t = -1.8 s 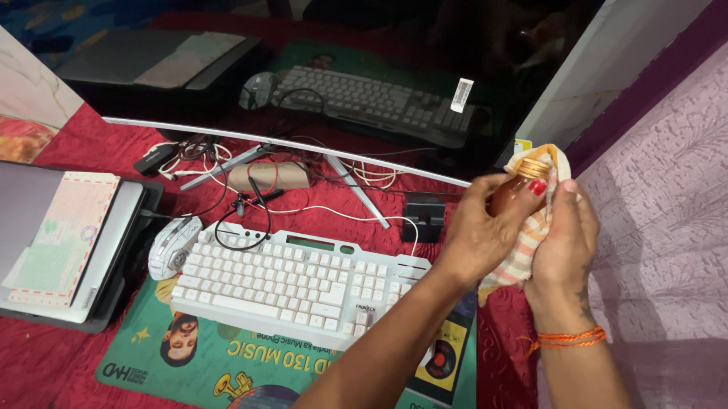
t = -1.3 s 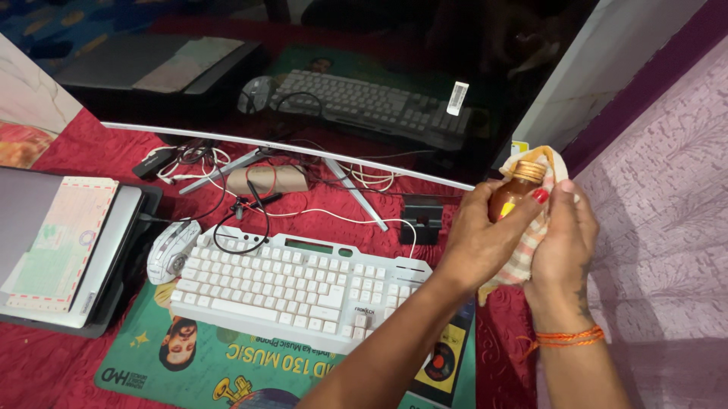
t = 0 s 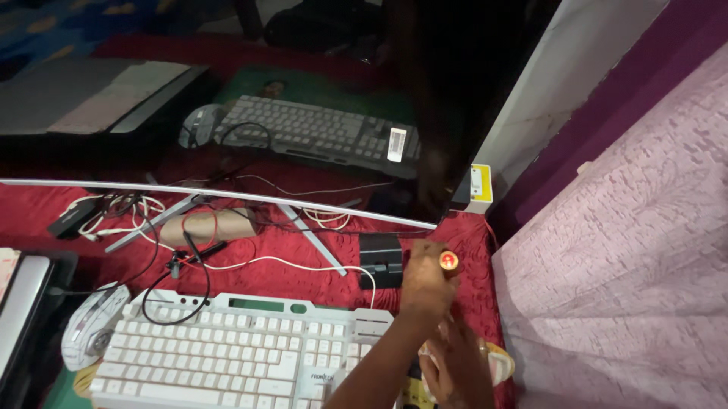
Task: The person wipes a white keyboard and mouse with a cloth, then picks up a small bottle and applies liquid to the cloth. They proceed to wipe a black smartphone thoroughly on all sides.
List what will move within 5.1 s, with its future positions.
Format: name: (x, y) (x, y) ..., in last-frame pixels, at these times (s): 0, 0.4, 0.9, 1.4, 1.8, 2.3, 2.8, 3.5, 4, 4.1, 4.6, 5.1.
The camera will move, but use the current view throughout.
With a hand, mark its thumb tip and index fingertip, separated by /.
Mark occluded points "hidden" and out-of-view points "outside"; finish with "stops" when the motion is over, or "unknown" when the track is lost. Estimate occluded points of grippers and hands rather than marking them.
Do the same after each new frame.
small brown glass bottle: (444, 266) (476, 232) (467, 226) (458, 220) (446, 225) stops
striped white and orange cloth: (483, 361) (491, 360) (490, 357) (490, 360) (449, 325) (451, 300) (473, 315) (409, 319) (392, 357) (402, 338) (383, 343) (391, 345)
black folding phone stand: (381, 260) (381, 260) (381, 260) (381, 260) (381, 260) (381, 260) (410, 272) (393, 314) (378, 319) (379, 319) (367, 318) (371, 309)
left hand: (453, 275)/(448, 252) (477, 242)/(481, 224) (480, 223)/(480, 206) (486, 256)/(492, 242) (403, 302)/(402, 281) (377, 277)/(358, 236) (406, 253)/(399, 241) (376, 267)/(386, 255) (328, 288)/(347, 273) (320, 292)/(338, 274) (306, 290)/(318, 272) (311, 278)/(321, 265)
right hand: (425, 356)/(426, 334) (430, 360)/(429, 334) (427, 357)/(426, 332) (429, 354)/(428, 330) (434, 342)/(427, 313) (427, 317)/(419, 284) (468, 339)/(456, 300) (408, 301)/(406, 277) (394, 336)/(383, 301) (398, 321)/(390, 289) (380, 330)/(372, 300) (388, 334)/(383, 304)

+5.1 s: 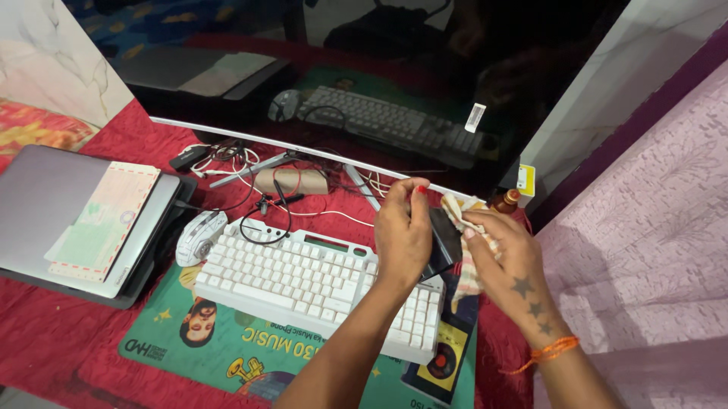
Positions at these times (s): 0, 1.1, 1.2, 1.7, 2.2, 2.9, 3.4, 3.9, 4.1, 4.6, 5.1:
striped white and orange cloth: (470, 244) (473, 256) (482, 253) (457, 257) (459, 253) (465, 256) (467, 260) (470, 280) (477, 278) (470, 283) (466, 283)
black folding phone stand: (441, 243) (443, 250) (443, 258) (431, 266) (435, 268) (442, 272) (444, 261) (448, 254) (450, 253) (455, 261) (456, 250)
left hand: (419, 187)/(423, 185) (424, 192)/(427, 194) (421, 196)/(423, 200) (420, 225)/(431, 223) (421, 217)/(439, 222) (428, 217)/(447, 226) (436, 208)/(449, 215) (434, 209)/(445, 214) (438, 211)/(446, 219) (447, 224)/(452, 219) (466, 231)/(454, 216)
right hand: (470, 234)/(467, 215) (473, 249)/(468, 230) (482, 243)/(479, 226) (461, 255)/(455, 232) (463, 268)/(442, 245) (466, 264)/(449, 246) (467, 263)/(454, 239) (471, 267)/(456, 238) (481, 264)/(465, 239) (475, 264)/(467, 241) (473, 268)/(471, 247)

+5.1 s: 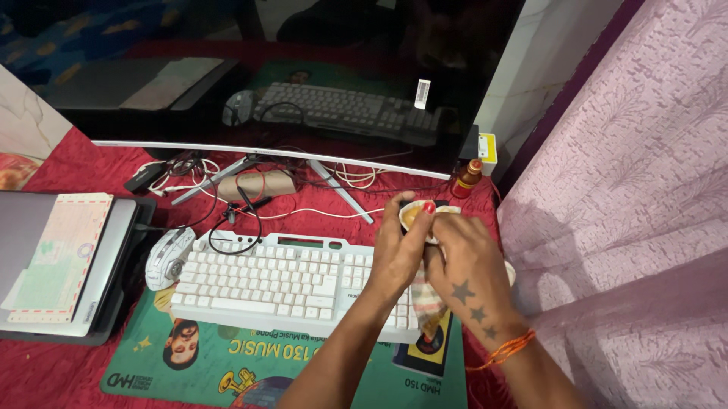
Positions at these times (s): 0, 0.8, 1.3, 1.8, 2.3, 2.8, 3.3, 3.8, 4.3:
striped white and orange cloth: (430, 261) (432, 257) (433, 256) (440, 270) (446, 268) (452, 265) (468, 262) (463, 260) (465, 271)
black folding phone stand: (420, 230) (419, 213) (421, 213) (415, 214) (419, 222) (424, 222) (421, 227) stops
left hand: (425, 210)/(414, 196) (397, 199)/(401, 189) (397, 198)/(401, 189) (385, 192)/(396, 182) (392, 201)/(399, 191) (396, 202)/(404, 192) (396, 203)/(403, 191) (394, 203)/(401, 191) (385, 196)/(396, 187)
right hand: (435, 246)/(430, 225) (422, 275)/(410, 246) (428, 266)/(411, 243) (415, 298)/(402, 254) (429, 287)/(409, 254) (429, 278)/(413, 246) (440, 273)/(422, 231) (435, 273)/(418, 227) (440, 278)/(421, 247)

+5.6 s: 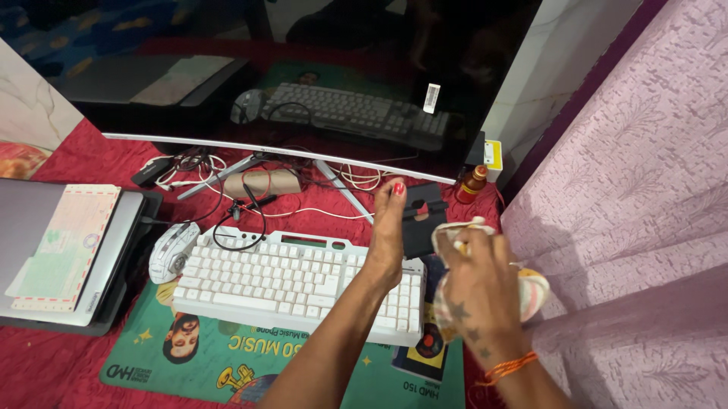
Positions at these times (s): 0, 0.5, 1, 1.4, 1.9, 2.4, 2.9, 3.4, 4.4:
striped white and orange cloth: (478, 267) (463, 269) (454, 271) (455, 270) (463, 264) (469, 260) (469, 260) (459, 259) (433, 269)
left hand: (396, 187)/(403, 180) (394, 188)/(403, 183) (401, 194)/(400, 186) (405, 195)/(398, 183) (406, 188)/(398, 179) (400, 198)/(398, 189) (396, 202)/(398, 196) (391, 201)/(402, 196) (394, 190)/(402, 200)
right hand: (453, 271)/(437, 236) (433, 281)/(419, 242) (423, 280)/(407, 243) (425, 277)/(406, 240) (433, 282)/(414, 236) (443, 278)/(428, 232) (442, 276)/(424, 224) (431, 275)/(414, 227) (444, 257)/(435, 214)

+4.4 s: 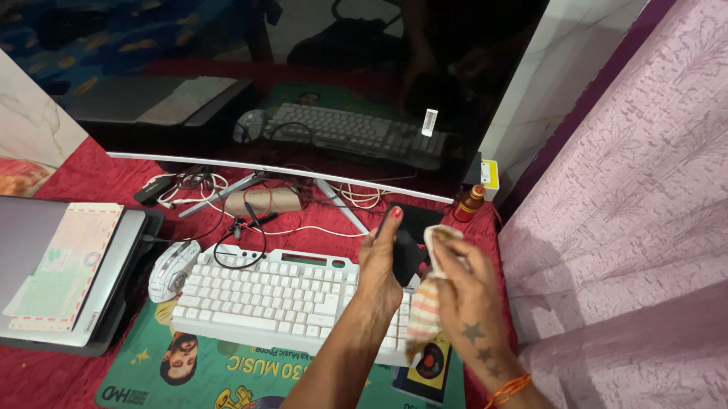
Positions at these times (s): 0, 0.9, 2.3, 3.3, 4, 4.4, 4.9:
striped white and orange cloth: (432, 290) (450, 270) (458, 274) (453, 274) (455, 272) (453, 274) (454, 288)
black folding phone stand: (411, 241) (404, 226) stops
left hand: (394, 211)/(402, 220) (386, 232)/(408, 231) (403, 242)/(404, 239) (397, 237)/(407, 230) (407, 232)/(413, 233) (402, 236)/(404, 230) (393, 231)/(400, 229)
right hand: (443, 278)/(435, 235) (434, 286)/(416, 243) (430, 291)/(408, 245) (427, 301)/(405, 248) (426, 280)/(407, 237) (426, 292)/(408, 246) (429, 308)/(412, 258)

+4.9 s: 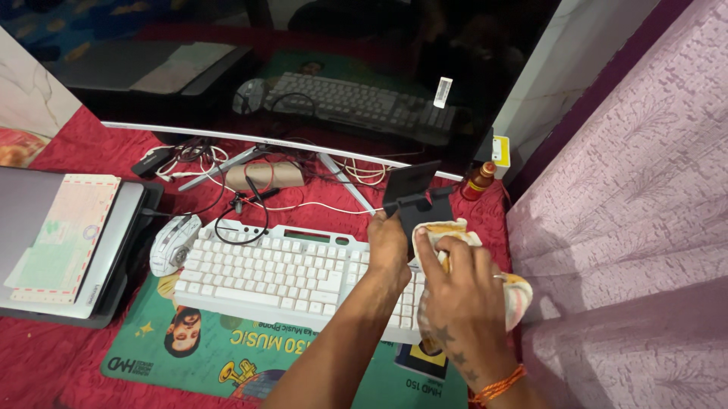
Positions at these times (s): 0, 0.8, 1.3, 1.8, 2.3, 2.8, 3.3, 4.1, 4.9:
striped white and orange cloth: (464, 267) (471, 267) (470, 269) (472, 275) (476, 282) (476, 286) (475, 283) (470, 280) (469, 285)
black folding phone stand: (416, 202) (419, 206) (418, 210) (420, 216) (425, 214) (430, 216) (431, 212) (434, 212) (428, 218)
right hand: (437, 287)/(420, 235) (436, 293)/(424, 235) (438, 293)/(424, 243) (465, 271)/(444, 233) (459, 274)/(434, 232) (454, 280)/(434, 243) (452, 270)/(434, 237) (449, 265)/(430, 230) (446, 276)/(427, 240)

